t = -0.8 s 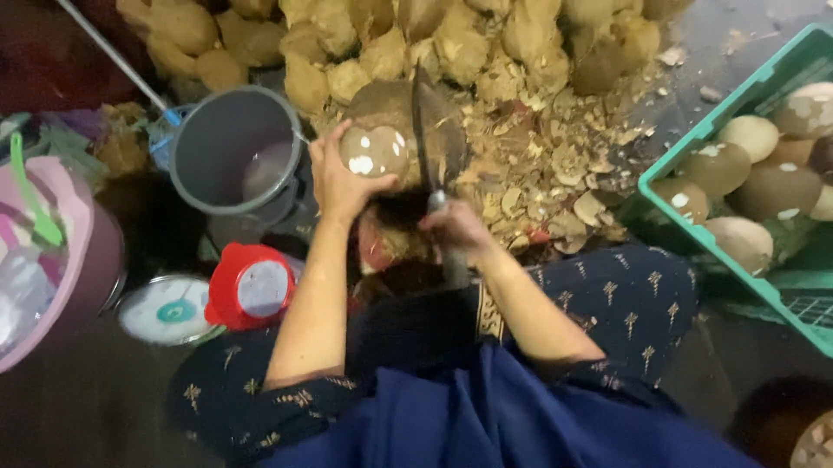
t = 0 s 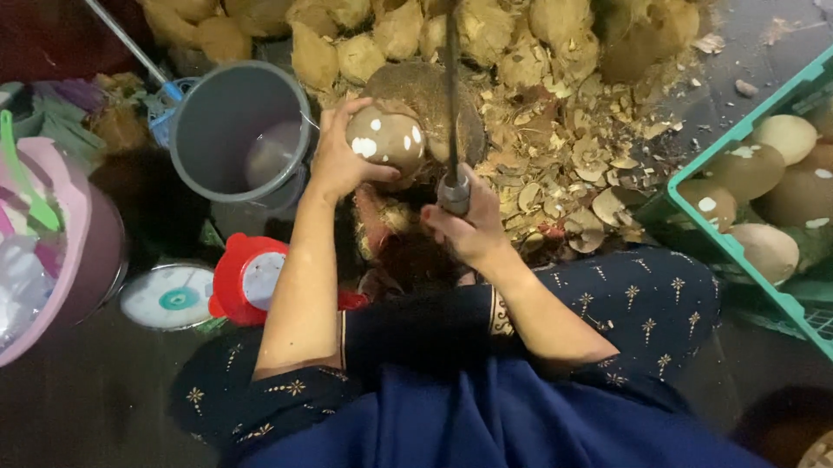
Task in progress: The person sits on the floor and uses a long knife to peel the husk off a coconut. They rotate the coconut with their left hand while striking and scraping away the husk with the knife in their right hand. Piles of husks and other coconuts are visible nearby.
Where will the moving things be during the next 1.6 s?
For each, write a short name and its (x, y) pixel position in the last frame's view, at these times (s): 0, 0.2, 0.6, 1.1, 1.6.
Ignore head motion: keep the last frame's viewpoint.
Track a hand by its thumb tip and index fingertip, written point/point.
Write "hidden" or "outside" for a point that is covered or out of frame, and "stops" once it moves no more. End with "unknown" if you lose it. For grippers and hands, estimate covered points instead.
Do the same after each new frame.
brown coconut with white patches: (387, 140) (380, 146) (370, 144) (382, 140) (389, 140)
long knife: (453, 130) (435, 159) (436, 176) (428, 165) (426, 159)
left hand: (399, 179)/(367, 99) (393, 178)/(360, 103) (390, 160)/(310, 119) (416, 169)/(357, 107) (426, 171)/(364, 106)
right hand: (416, 210)/(437, 203) (430, 218)/(435, 217) (431, 228)/(436, 220) (419, 219)/(429, 207) (416, 219)/(422, 216)

